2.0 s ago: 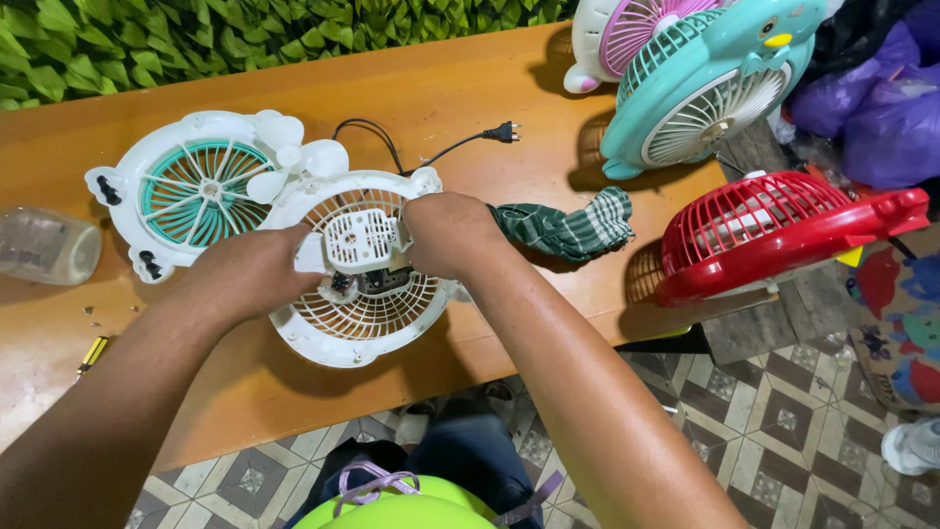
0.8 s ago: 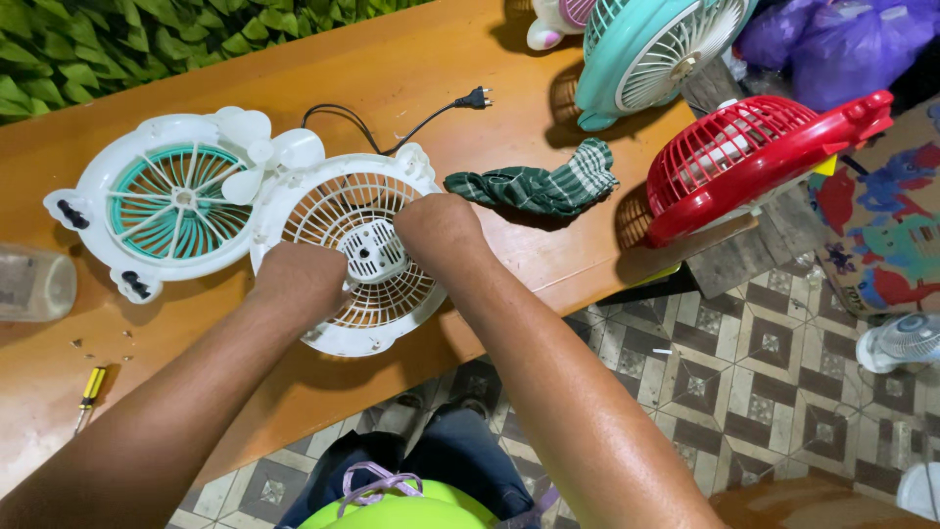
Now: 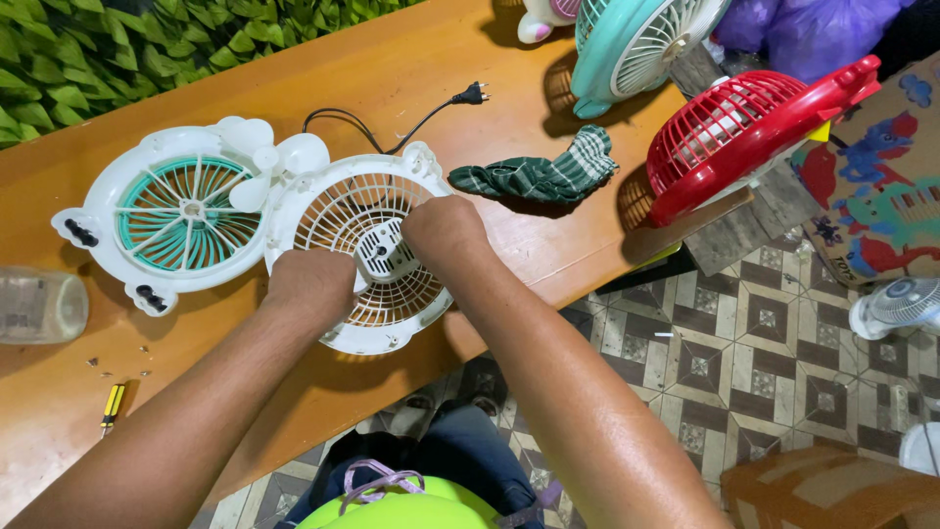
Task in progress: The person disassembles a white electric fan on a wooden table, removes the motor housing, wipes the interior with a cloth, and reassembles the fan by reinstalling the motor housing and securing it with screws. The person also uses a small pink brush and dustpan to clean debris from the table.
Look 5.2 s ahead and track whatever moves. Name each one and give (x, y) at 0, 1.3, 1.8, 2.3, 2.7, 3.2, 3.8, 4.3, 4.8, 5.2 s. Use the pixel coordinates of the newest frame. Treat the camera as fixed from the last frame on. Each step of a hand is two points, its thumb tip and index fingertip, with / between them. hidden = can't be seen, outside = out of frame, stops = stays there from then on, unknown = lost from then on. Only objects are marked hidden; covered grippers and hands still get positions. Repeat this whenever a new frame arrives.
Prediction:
short metal pin: hidden hidden hidden (304, 325) (268, 347) hidden hidden hidden hidden hidden
left hand: (346, 297)/(336, 288) (360, 300)/(337, 290) (320, 244)/(346, 261) (284, 280)/(323, 278) (276, 307)/(291, 299) (222, 370)/(222, 339) (235, 377)/(242, 331) (242, 377)/(246, 325) (241, 373)/(248, 328) (226, 345)/(244, 324)
right hand: (435, 239)/(432, 239) (433, 249)/(428, 239) (393, 242)/(392, 251) (390, 286)/(372, 271) (335, 298)/(333, 298) (269, 371)/(279, 367) (260, 370)/(266, 327) (267, 391)/(282, 349) (343, 346)/(350, 330) (412, 276)/(372, 219)

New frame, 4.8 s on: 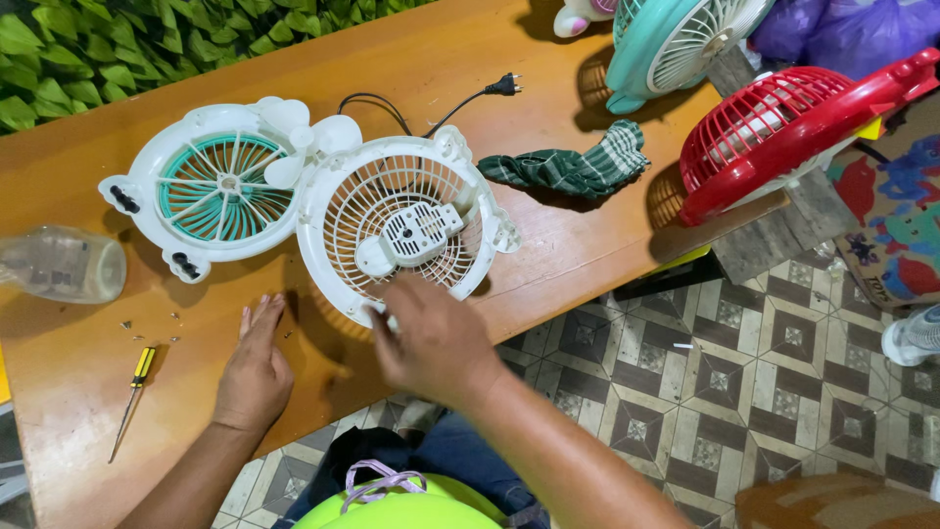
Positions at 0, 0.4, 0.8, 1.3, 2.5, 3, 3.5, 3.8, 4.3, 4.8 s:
left hand: (268, 345)/(277, 300) (257, 315)/(274, 297) (337, 283)/(343, 287) (335, 275)/(340, 281) (387, 274)/(375, 258) (386, 270)/(375, 249) (383, 269)/(379, 231) (377, 269)/(371, 244) (368, 267)/(366, 261) (367, 263)/(366, 232)
right hand: (374, 317)/(382, 301) (439, 258)/(404, 200) (429, 260)/(397, 209) (426, 262)/(400, 211) (471, 219)/(459, 203) (482, 232)/(479, 217) (469, 231)/(468, 222) (471, 245)/(468, 217) (469, 246)/(476, 237) (471, 241)/(470, 229)

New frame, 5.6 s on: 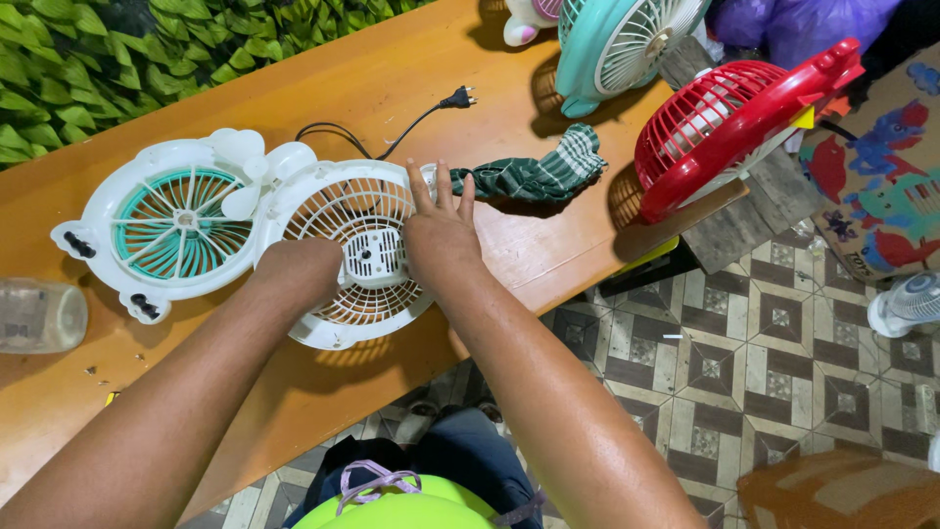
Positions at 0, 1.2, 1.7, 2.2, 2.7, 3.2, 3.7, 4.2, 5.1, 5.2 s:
white rear fan grille: (351, 254) (357, 254) (361, 259) (359, 260) (332, 243) stops
left hand: (321, 285)/(318, 277) (300, 259)/(306, 251) (280, 305)/(306, 296) (212, 335)/(231, 319) (298, 375)/(292, 331) (294, 389)/(285, 345) (219, 453)/(159, 428) outside outside outside
right hand: (422, 264)/(423, 246) (412, 283)/(405, 240) (415, 286)/(393, 221) (389, 262)/(410, 207) (467, 307)/(477, 287) (438, 343)/(446, 308) (297, 440)/(286, 387) outside outside outside

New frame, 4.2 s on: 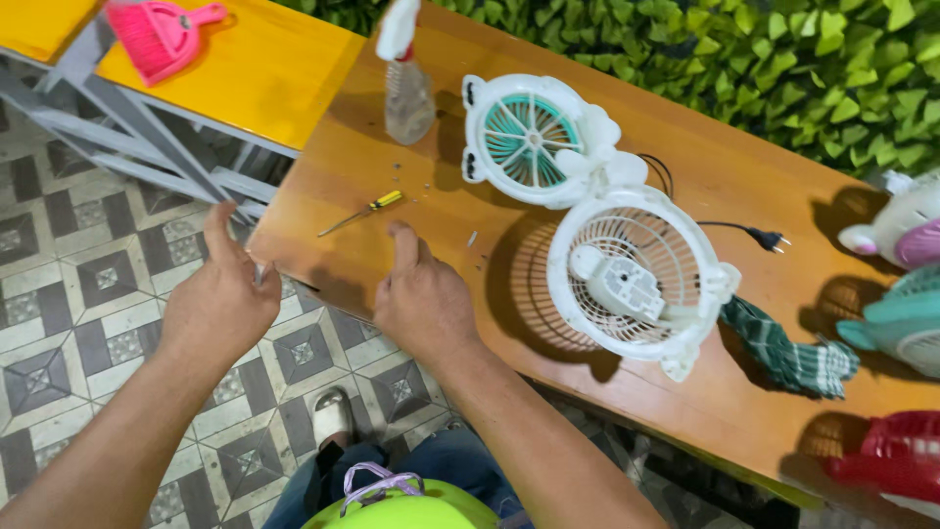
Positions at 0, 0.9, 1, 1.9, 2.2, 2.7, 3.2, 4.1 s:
pink dustpan: (170, 35) (170, 35) (170, 35) (170, 35) (170, 35) (170, 35) (137, 54) (122, 37)
small pink brush with red bristles: (147, 37) (147, 37) (147, 37) (147, 37) (147, 37) (147, 37) (87, 21) (105, 20)
left hand: (270, 271)/(219, 209) (66, 222)/(11, 188) (67, 208)/outside (26, 95)/outside (34, 73)/(4, 45) (56, 60)/(37, 21) (95, 87)/(80, 90) (69, 41)/(92, 45)
right hand: (389, 283)/(402, 220) (217, 181)/(221, 126) (212, 160)/(213, 111) (169, 76)/(177, 43) (166, 65)/(181, 42) (177, 82)/(169, 31) (121, 37)/(119, 9) (106, 32)/(142, 26)

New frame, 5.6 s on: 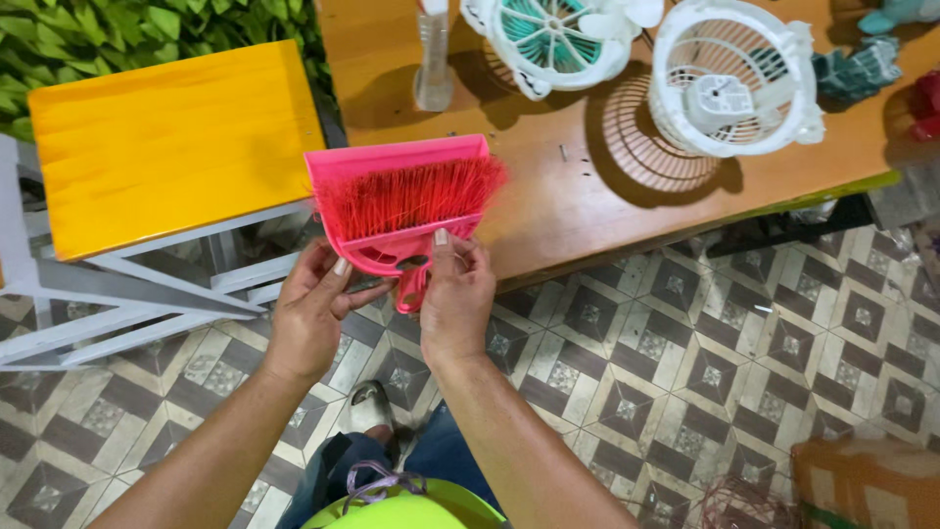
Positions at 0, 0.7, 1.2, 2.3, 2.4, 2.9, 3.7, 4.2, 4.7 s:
pink dustpan: (399, 184) (553, 200) (415, 187) (381, 163) (381, 160) (397, 185) (411, 205) (472, 215) (539, 234)
small pink brush with red bristles: (410, 216) (588, 244) (755, 268) (622, 198) (632, 200) (781, 165) (829, 163) stops
left hand: (340, 258)/(355, 232) (579, 273)/(577, 238) (426, 231)/(422, 210) (361, 163)/(363, 145) (360, 164)/(362, 146) (375, 185)/(373, 163) (391, 214)/(382, 194) (446, 220)/(439, 190) (507, 226)/(492, 194)
right hand: (446, 236)/(444, 240) (629, 251)/(609, 255) (740, 283)/(722, 273) (664, 184)/(675, 172) (661, 178)/(673, 165) (849, 155)/(856, 148) (828, 187)/(863, 173) (640, 188)/(646, 172) (605, 185)/(609, 182)

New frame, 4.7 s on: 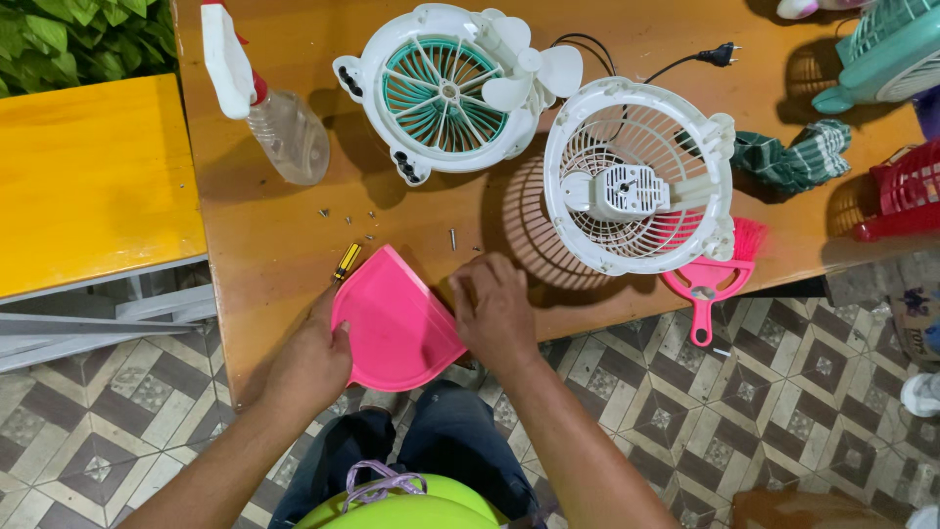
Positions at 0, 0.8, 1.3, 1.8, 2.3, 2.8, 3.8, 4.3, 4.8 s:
pink dustpan: (394, 326) (389, 316) (378, 354) (325, 363) (298, 356) (331, 332) (340, 313) (334, 314) (335, 307)
yellow-handled screwdriver: (341, 273) (341, 273) (341, 273) (380, 283) (419, 292) (534, 275) (524, 259) stops
left hand: (344, 326)/(336, 283) (360, 322)/(349, 282) (330, 340)/(327, 305) (262, 365)/(269, 325) (238, 351)/(245, 319) (278, 316)/(282, 281) (285, 311)/(283, 277) (275, 312)/(273, 281) (277, 316)/(274, 288)
right hand: (456, 286)/(462, 281) (408, 324)/(407, 315) (375, 241)/(377, 235) (345, 267)/(340, 261) (446, 322)/(441, 301) (535, 301)/(544, 294) (367, 213)/(377, 204) (352, 251)/(359, 247) (345, 211)/(359, 201)

